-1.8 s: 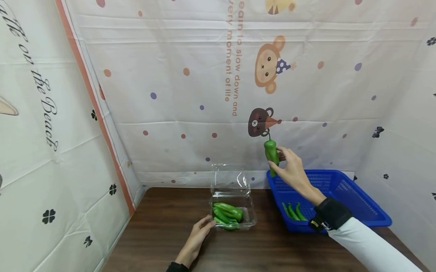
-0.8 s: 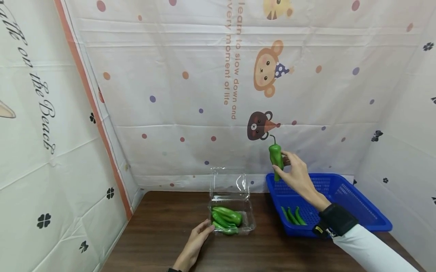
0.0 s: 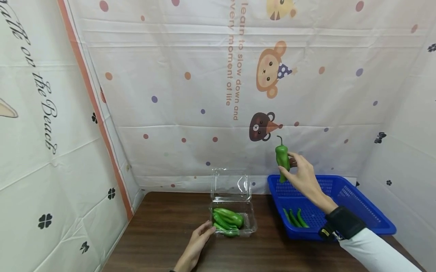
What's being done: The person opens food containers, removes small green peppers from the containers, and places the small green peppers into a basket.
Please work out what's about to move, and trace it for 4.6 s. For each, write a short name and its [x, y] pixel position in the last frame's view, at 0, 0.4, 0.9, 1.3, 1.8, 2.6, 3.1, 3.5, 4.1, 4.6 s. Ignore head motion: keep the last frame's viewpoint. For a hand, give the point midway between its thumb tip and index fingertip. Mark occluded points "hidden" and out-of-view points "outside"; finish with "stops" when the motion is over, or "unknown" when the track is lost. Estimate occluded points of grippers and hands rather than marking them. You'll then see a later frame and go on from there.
large green pepper with long curved stem: [283, 160] [286, 156] [296, 155] [303, 155] [307, 158] [306, 160] [306, 162] [304, 164] [306, 167] [308, 169]
right hand: [286, 162] [290, 158] [299, 157] [307, 157] [313, 159] [311, 161] [312, 164] [308, 164] [310, 167] [312, 169]

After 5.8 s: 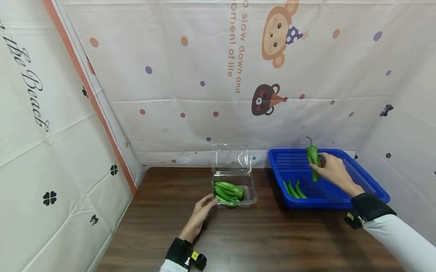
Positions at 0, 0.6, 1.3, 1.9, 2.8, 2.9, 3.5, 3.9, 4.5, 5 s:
large green pepper with long curved stem: [313, 160] [310, 171] [306, 178] [306, 183] [304, 189] stops
right hand: [318, 160] [314, 172] [312, 180] [313, 186] unknown

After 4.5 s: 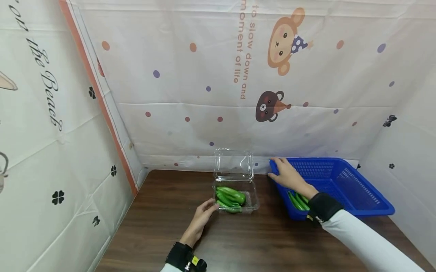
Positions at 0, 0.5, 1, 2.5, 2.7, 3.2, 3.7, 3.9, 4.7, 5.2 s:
large plump green pepper: [232, 194] [232, 194] [232, 194] [229, 189] [230, 185] [232, 173] [246, 156] [248, 152] [274, 128] [288, 127]
right hand: [271, 167] [246, 177] [238, 191] [234, 192] [235, 188] [237, 175] [250, 158] [253, 154] [278, 130] [292, 128]

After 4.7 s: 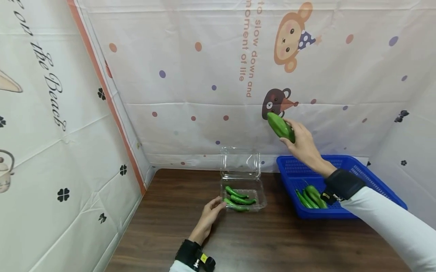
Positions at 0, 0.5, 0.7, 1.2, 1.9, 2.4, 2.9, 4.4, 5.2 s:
large plump green pepper: [281, 127] [295, 125] [303, 122] [316, 123] [329, 127] [330, 135] [335, 143] [322, 171] [312, 183]
right hand: [285, 128] [300, 126] [307, 124] [322, 125] [334, 129] [337, 138] [340, 147] [329, 177] [318, 190]

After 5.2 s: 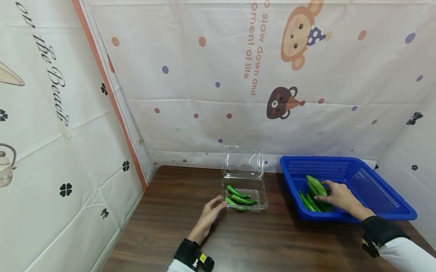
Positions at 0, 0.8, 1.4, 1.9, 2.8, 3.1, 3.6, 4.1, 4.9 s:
large plump green pepper: [317, 187] [308, 193] [307, 189] stops
right hand: [323, 192] [321, 198] [322, 187] [309, 166] [271, 170] [261, 174] [244, 184] [237, 196] [236, 197]

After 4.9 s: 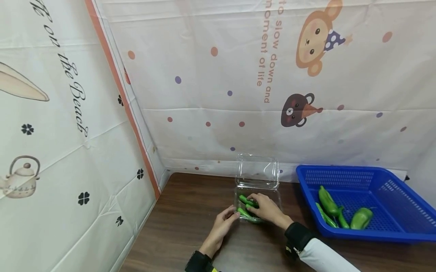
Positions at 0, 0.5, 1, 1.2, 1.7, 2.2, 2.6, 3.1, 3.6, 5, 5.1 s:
small slender green pepper: [247, 201] [245, 201] [245, 201] [245, 201] [246, 197] [248, 193] [249, 189] [249, 177] [260, 165] [311, 134] [315, 135]
right hand: [249, 207] [249, 206] [248, 206] [248, 205] [249, 200] [249, 196] [248, 191] [249, 179] [258, 167] [312, 136] [316, 136]

